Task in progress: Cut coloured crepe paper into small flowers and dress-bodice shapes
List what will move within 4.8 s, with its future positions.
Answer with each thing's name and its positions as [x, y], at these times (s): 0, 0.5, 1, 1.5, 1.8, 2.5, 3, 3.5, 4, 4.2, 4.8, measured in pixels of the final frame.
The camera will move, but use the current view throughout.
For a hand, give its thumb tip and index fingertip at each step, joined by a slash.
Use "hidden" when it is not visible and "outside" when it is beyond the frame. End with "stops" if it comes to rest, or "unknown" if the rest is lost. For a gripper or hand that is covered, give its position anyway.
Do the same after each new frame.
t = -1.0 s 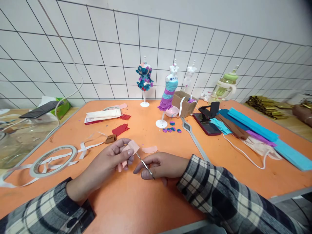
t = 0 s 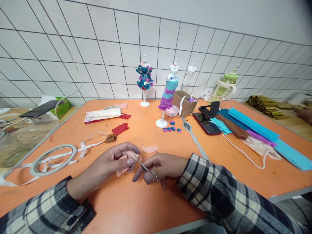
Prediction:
pale pink crepe paper strip: [127, 162] [127, 164] [129, 170] [129, 170] [129, 169] [128, 167] [130, 169] [130, 170] [130, 171] stops
left hand: [136, 160]/[138, 155] [136, 158]/[135, 161] [136, 158]/[133, 164] [137, 161]/[131, 169] [137, 161]/[130, 169] [134, 160]/[136, 160] [137, 163]/[129, 174] [137, 164]/[131, 173] [138, 169]/[131, 177] [138, 170]/[131, 178] [139, 171]/[133, 179]
right hand: [141, 182]/[132, 182] [146, 181]/[131, 183] [146, 181]/[133, 185] [146, 182]/[134, 185] [145, 180]/[138, 185] [144, 180]/[139, 184] [145, 183]/[138, 187] [144, 185]/[138, 187] [145, 187]/[137, 191] [145, 189]/[140, 192] [144, 190]/[140, 192]

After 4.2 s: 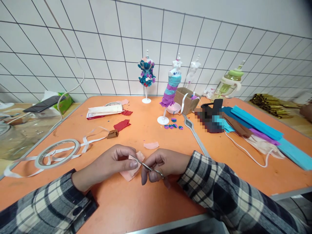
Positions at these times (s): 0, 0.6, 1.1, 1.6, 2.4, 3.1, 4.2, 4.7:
small metal scissors: [147, 166] [147, 168] [147, 168] [147, 166] [150, 148] [152, 142] [161, 132] [152, 152]
pale pink crepe paper strip: [132, 166] [133, 167] [132, 168] [133, 168] [133, 164] [133, 167] [139, 159] [124, 150]
left hand: [140, 165]/[132, 172] [140, 166]/[134, 173] [141, 167]/[135, 175] [141, 169]/[138, 175] [142, 157]/[137, 167] [142, 156]/[146, 146] [144, 158]/[147, 148] [131, 142]/[132, 128]
right hand: [146, 183]/[141, 186] [145, 184]/[141, 186] [145, 183]/[141, 186] [146, 180]/[141, 185] [141, 161]/[141, 153] [146, 151]/[148, 150] [147, 143]/[155, 139] [142, 163]/[149, 161]

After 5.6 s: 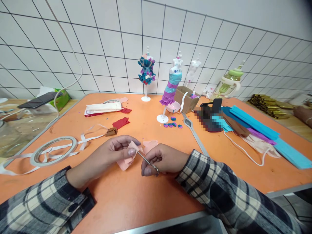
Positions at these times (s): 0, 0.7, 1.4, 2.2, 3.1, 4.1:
pale pink crepe paper strip: [128, 155] [129, 158] [126, 158] [127, 157] [129, 161] [131, 162]
left hand: [137, 151]/[138, 146] [136, 155]/[137, 157] [137, 151]/[138, 154] [139, 151]/[129, 161] [143, 159]/[134, 166] [143, 166]/[134, 169]
right hand: [141, 178]/[145, 176] [144, 178]/[142, 180] [145, 174]/[145, 178] [144, 173]/[143, 177] [143, 175]/[143, 180] [142, 182]/[142, 183]

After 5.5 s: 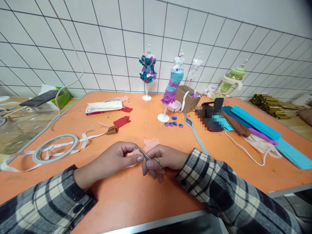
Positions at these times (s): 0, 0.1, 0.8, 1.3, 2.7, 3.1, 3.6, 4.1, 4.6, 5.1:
small metal scissors: [148, 158] [148, 158] [152, 145] [153, 143] [164, 130] [164, 131] [149, 160] [147, 158] [147, 158] [148, 161]
pale pink crepe paper strip: [133, 157] [133, 157] [138, 152] [136, 154] [144, 141] [135, 137] [131, 144] [131, 144] [131, 148] [131, 152]
left hand: [144, 157]/[141, 165] [144, 158]/[141, 165] [143, 146]/[139, 162] [142, 144]/[147, 148] [142, 150]/[141, 151] [136, 139]/[134, 141] [136, 138]/[135, 136] [140, 144]/[140, 132] [141, 150]/[144, 137] [141, 153]/[137, 158]
right hand: [145, 165]/[144, 175] [144, 167]/[145, 175] [140, 155]/[148, 147] [141, 154]/[150, 145] [151, 137]/[160, 133] [153, 130]/[157, 135] [139, 174]/[143, 177] [136, 175]/[140, 175] [138, 175]/[140, 175] [148, 182]/[142, 182]

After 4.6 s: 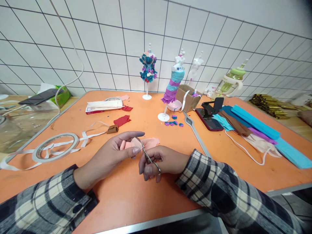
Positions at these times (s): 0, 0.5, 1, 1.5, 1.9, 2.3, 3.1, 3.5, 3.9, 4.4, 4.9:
small metal scissors: [148, 157] [149, 160] [149, 160] [149, 162] [149, 165] [149, 163] [149, 167] [148, 166] [150, 155] [151, 142] [159, 131]
pale pink crepe paper strip: [131, 147] [132, 151] [134, 152] [133, 154] [134, 157] [133, 157] [134, 157] [133, 157] [136, 153] [136, 146] [125, 145]
left hand: [141, 149]/[145, 136] [141, 151]/[137, 157] [143, 153]/[137, 163] [145, 156]/[136, 164] [145, 161]/[136, 167] [144, 161]/[137, 166] [144, 165]/[137, 168] [144, 165]/[139, 168] [145, 156]/[139, 161] [141, 142]/[139, 154] [131, 134]/[137, 134]
right hand: [139, 174]/[141, 174] [149, 181]/[142, 181] [149, 178]/[144, 179] [145, 179]/[146, 178] [146, 182]/[146, 183] [144, 180]/[144, 182] [142, 187]/[143, 183] [141, 186]/[145, 183] [142, 173]/[147, 170] [140, 152]/[145, 148] [153, 138]/[152, 130]

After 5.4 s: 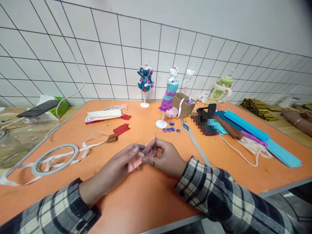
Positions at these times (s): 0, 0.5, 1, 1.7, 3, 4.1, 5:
small metal scissors: [155, 150] [162, 143] [166, 134] [152, 164] [150, 170] stops
pale pink crepe paper strip: [136, 161] [142, 155] [143, 150] [134, 149] [132, 154] [133, 157] [134, 160]
left hand: [139, 149]/[145, 151] [144, 158]/[147, 159] [143, 153]/[142, 158] [137, 147]/[138, 144] [140, 155]/[142, 145] [142, 157]/[139, 162] [144, 161]/[139, 168]
right hand: [142, 160]/[146, 153] [149, 148]/[159, 144] [155, 140]/[160, 138] [145, 179]/[147, 183] [147, 190]/[140, 191] [146, 183]/[137, 189] [148, 188]/[137, 191]

